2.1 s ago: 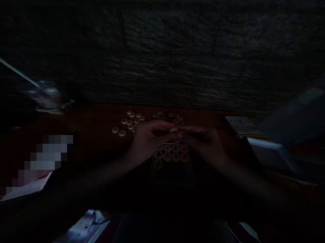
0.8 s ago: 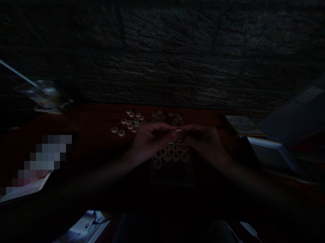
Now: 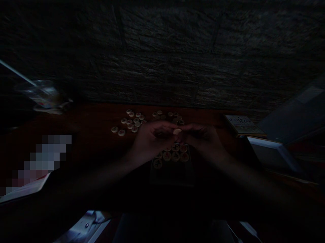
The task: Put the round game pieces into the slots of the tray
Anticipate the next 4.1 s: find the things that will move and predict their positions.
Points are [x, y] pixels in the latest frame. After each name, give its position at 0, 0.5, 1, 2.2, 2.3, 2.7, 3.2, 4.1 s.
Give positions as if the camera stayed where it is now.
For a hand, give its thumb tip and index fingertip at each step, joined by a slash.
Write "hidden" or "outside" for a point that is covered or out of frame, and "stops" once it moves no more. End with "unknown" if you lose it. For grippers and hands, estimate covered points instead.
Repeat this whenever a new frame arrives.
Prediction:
round wooden game piece with red character: [177, 132] [178, 134] [177, 131] [178, 132] [178, 133] hidden hidden [167, 166]
left hand: [182, 139]/[180, 130] [181, 135]/[181, 132] [180, 131]/[179, 128] [182, 132]/[181, 130] [180, 131]/[180, 130] [165, 118]/[167, 123] stops
right hand: [177, 137]/[176, 131] [176, 134]/[175, 135] [174, 139]/[174, 133] [180, 138]/[177, 131] [179, 139]/[177, 131] [171, 167]/[167, 165] [171, 173]/[166, 173] [171, 162]/[171, 162]

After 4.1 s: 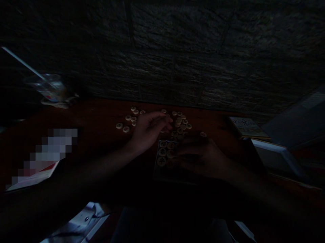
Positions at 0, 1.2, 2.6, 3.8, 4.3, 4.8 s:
round wooden game piece with red character: [140, 125] [140, 125] [138, 126] [189, 120] [191, 127] [193, 128]
left hand: [170, 117]/[172, 122] [172, 133]/[175, 137] [141, 130]/[140, 127] [185, 124]/[185, 111] [184, 129]/[186, 124] [184, 130]/[186, 126]
right hand: [175, 160]/[175, 160] [191, 145]/[184, 144] [191, 138]/[186, 141] [188, 126]/[183, 125] [186, 128]/[184, 130] [182, 133]/[185, 134]

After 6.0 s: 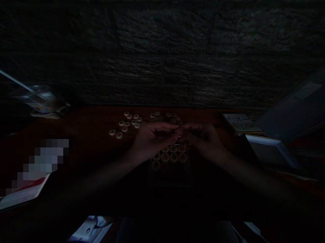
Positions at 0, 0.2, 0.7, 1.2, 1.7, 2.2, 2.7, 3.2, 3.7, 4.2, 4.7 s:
left hand: [181, 137]/[182, 129] [182, 134]/[182, 125] [182, 138]/[183, 127] [180, 133]/[181, 127] [183, 139]/[185, 127] [182, 134]/[182, 127] [182, 135]/[181, 131] [182, 136]/[181, 125] [183, 138]/[182, 128] [178, 130]/[179, 123] [180, 134]/[178, 126]
right hand: [175, 134]/[175, 135] [176, 137]/[174, 131] [174, 139]/[176, 134] [174, 136]/[175, 136] [175, 136]/[176, 133] [177, 132]/[175, 136] [177, 131]/[176, 139] [175, 133]/[172, 127] [176, 133]/[175, 135] [176, 131]/[174, 127] [174, 137]/[174, 123]

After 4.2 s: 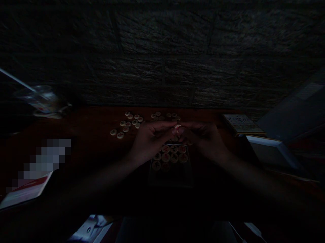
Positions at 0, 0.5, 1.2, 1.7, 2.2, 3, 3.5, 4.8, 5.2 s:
left hand: [179, 130]/[180, 123] [180, 134]/[179, 126] [180, 136]/[179, 127] [181, 135]/[181, 126] [181, 134]/[180, 127] [183, 139]/[182, 130] [180, 130]/[179, 128] [182, 135]/[181, 127] [179, 133]/[178, 125]

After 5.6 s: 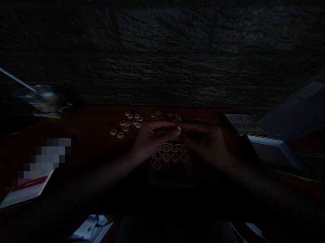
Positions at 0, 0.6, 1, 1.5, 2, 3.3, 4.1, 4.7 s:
round wooden game piece with red character: [178, 129] [178, 130] [177, 135] [168, 166] stops
left hand: [183, 132]/[180, 126] [179, 129]/[181, 126] [175, 129]/[177, 124] [170, 123]/[174, 127] [171, 126]/[176, 130] [137, 107]/[130, 115] [156, 124]/[146, 129] [150, 118]/[142, 125]
right hand: [179, 136]/[176, 126] [178, 137]/[174, 128] [179, 141]/[177, 136] [171, 171]/[167, 168] [170, 171]/[166, 170] [191, 122]/[187, 124] [189, 125]/[185, 128] [188, 124]/[185, 128]

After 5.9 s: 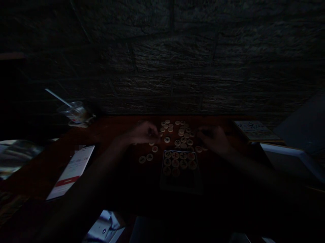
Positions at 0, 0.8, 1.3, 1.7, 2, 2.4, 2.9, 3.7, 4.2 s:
round wooden game piece with dark character: [158, 140] [175, 131] [187, 133] [186, 139] [187, 138] [184, 140] [186, 140] stops
left hand: [159, 141]/[158, 138] [176, 130]/[180, 127] [187, 137]/[189, 132] [187, 141]/[190, 135] [187, 142]/[191, 143] [185, 137]/[187, 136] [190, 147]/[194, 140] [186, 140]/[191, 137] [188, 142]/[189, 134]
right hand: [198, 132]/[194, 134] [193, 131]/[189, 134] [188, 135]/[186, 138] [185, 138]/[186, 142] [184, 138]/[189, 146] [185, 140]/[185, 145] [183, 141]/[186, 145] [183, 143]/[185, 143] [183, 146]/[183, 142]

